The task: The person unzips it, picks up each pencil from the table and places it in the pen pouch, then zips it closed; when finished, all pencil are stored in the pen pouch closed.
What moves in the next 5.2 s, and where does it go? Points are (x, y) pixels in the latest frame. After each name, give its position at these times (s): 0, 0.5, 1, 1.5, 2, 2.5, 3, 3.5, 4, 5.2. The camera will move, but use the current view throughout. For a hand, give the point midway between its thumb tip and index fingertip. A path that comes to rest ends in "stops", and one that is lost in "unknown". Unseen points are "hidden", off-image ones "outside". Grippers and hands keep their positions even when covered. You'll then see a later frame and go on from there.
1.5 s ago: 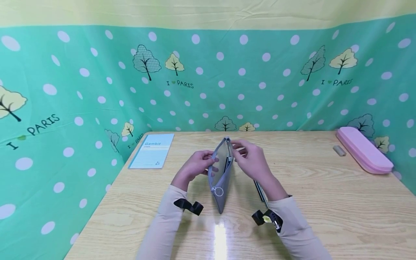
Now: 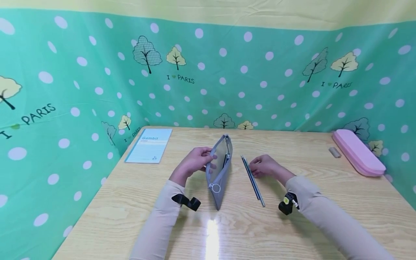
light blue pencil: (255, 182) (255, 182) (257, 185) (263, 169) (272, 162) (260, 157) (252, 156) (237, 154) (233, 148) (222, 154)
right hand: (248, 168) (248, 171) (251, 170) (261, 151) (273, 144) (269, 138) (262, 137) (250, 135) (247, 132) (232, 137)

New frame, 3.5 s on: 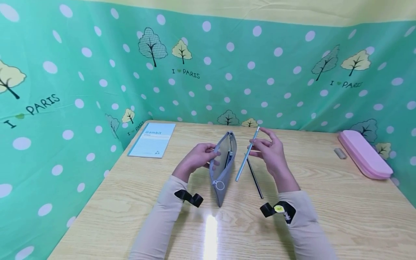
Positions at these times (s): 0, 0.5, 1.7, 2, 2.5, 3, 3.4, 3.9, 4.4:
light blue pencil: (248, 154) (242, 148) (233, 152) (231, 153) (231, 153) (229, 154) hidden hidden hidden
right hand: (256, 134) (252, 130) (237, 135) (234, 137) (233, 138) (231, 139) (234, 140) (248, 141) (251, 154)

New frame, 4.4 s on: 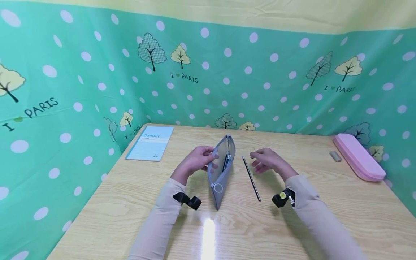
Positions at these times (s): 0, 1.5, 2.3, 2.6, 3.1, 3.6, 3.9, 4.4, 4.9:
dark blue pencil: (252, 179) (255, 168) (267, 160) (261, 158) (254, 157) (245, 157) (239, 153) (239, 150) (234, 150)
right hand: (249, 157) (251, 156) (264, 146) (260, 145) (255, 144) (250, 143) (245, 140) (247, 138) (242, 139)

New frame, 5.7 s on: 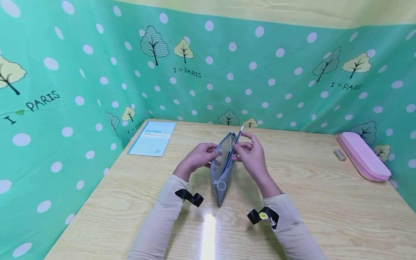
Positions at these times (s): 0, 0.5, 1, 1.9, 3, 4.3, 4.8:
gray mesh zipper pouch: (222, 167) (222, 167) (222, 167) (223, 167) (263, 160) (248, 168) (241, 166)
left hand: (219, 152) (219, 152) (219, 152) (218, 152) (227, 161) (223, 159) (215, 154)
right hand: (236, 139) (235, 140) (236, 140) (217, 183) (227, 162) (232, 154) (246, 151)

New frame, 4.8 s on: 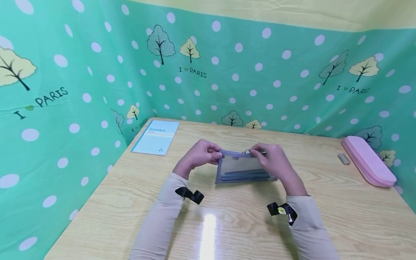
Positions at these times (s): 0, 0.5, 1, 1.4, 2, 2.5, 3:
gray mesh zipper pouch: (245, 167) (242, 167) (239, 166) (239, 164) (236, 166) (237, 168) (242, 180)
left hand: (219, 155) (212, 153) (205, 150) (203, 148) (201, 149) (201, 152) (209, 163)
right hand: (251, 153) (261, 153) (271, 148) (275, 145) (277, 152) (278, 154) (279, 165)

